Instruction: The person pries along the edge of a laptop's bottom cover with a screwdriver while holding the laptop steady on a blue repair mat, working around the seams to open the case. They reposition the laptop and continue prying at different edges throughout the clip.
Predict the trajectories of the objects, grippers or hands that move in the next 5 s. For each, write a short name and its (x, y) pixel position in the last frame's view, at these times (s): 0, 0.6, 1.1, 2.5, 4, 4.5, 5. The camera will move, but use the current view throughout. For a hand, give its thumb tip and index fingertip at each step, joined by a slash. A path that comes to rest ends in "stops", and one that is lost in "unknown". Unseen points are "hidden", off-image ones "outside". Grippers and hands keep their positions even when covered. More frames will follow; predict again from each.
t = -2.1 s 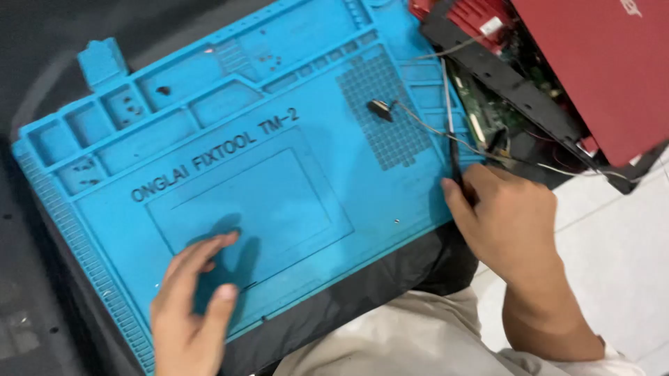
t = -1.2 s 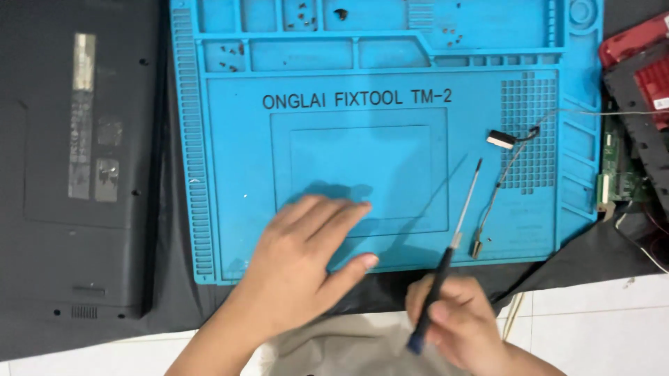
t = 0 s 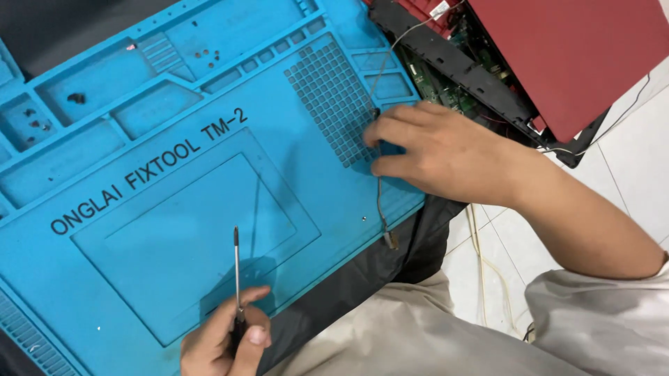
screwdriver with black and blue handle: (239, 311) (237, 310) (231, 311) (236, 326) outside stops
left hand: (258, 318)/(257, 292) (255, 319)/(255, 289) (249, 325)/(248, 289) (262, 328)/(260, 294) outside outside outside
right hand: (402, 176)/(385, 169) (467, 62)/(470, 65) (460, 92)/(468, 91) (212, 51)/(208, 49) unknown

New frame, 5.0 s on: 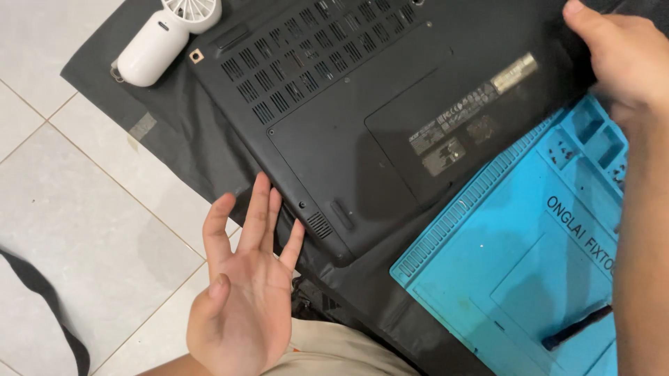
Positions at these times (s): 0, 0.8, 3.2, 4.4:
screwdriver with black and blue handle: (601, 313) (601, 313) outside outside
black laptop: (382, 94) (409, 152) (514, 366) outside
left hand: (221, 280)/(229, 191) (277, 239)/(283, 196) (399, 375)/(430, 330) outside/(558, 334)
right hand: (571, 9)/(564, 35) (605, 149)/(593, 146) outside outside

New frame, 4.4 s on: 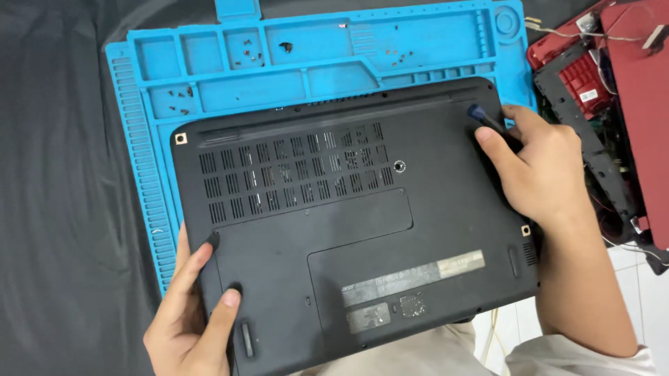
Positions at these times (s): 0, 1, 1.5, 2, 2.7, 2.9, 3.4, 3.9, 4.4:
screwdriver with black and blue handle: (517, 144) (493, 135) (485, 145) (404, 175) (306, 184) (311, 184) (335, 204) (326, 213) (323, 226)
black laptop: (355, 225) (344, 219) (339, 230) stops
left hand: (236, 293)/(207, 246) (225, 275)/(210, 253) (224, 261)/(201, 213) (230, 188)/(232, 185) (227, 191)/(227, 185) (230, 191)/(231, 185) (229, 193)/(227, 187) (292, 232)/(302, 191) (310, 224)/(311, 217)
right hand: (484, 133)/(505, 111) (463, 131)/(503, 137) (465, 145)/(476, 133) (415, 184)/(393, 153) (354, 172)/(341, 39) (350, 177)/(343, 52) (347, 224)/(333, 149) (334, 216)/(325, 153) (332, 230)/(327, 226)

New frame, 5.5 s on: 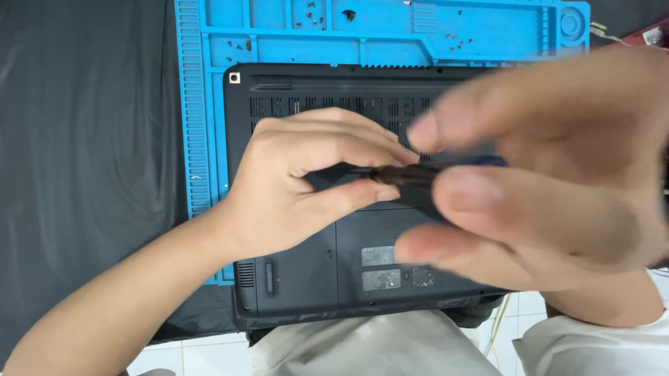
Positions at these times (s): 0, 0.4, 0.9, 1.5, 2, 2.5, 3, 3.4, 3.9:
screwdriver with black and blue handle: (410, 174) (415, 179) (433, 170) (423, 178) (429, 166) (436, 153) (442, 140) (410, 177) (420, 161)
left hand: (389, 195)/(396, 167) (396, 196)/(395, 167) (387, 182)/(390, 167) (395, 200)/(388, 163) (332, 149)/(347, 130) (338, 150)/(352, 141) (353, 166)/(382, 143) (375, 185)/(380, 170) (374, 180)/(370, 163)
right hand: (449, 187)/(446, 116) (460, 198)/(455, 137) (446, 210)/(485, 108) (414, 196)/(470, 112) unknown

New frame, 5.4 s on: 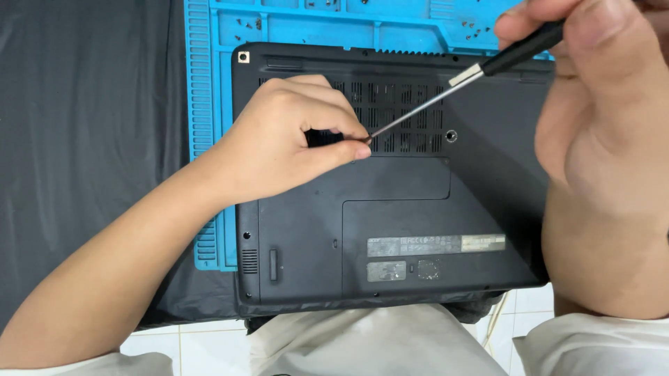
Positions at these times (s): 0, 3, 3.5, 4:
screwdriver with black and blue handle: (497, 65) hidden (491, 288) (483, 322)
left hand: (360, 156)/(360, 141) (277, 100)/(280, 85) (302, 82)/(281, 73) unknown

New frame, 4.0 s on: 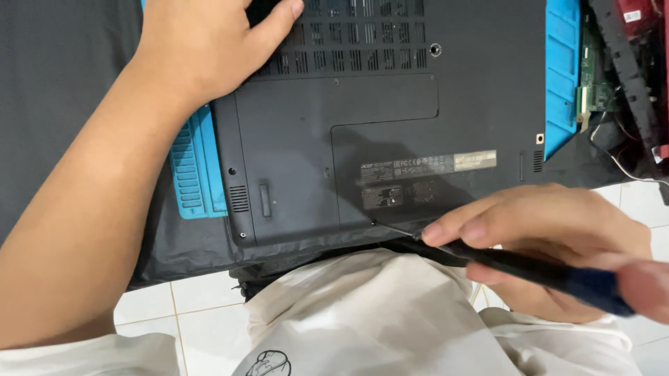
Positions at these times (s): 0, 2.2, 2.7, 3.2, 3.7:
screwdriver with black and blue handle: (470, 254) (451, 256) (460, 254) (457, 254) (469, 259)

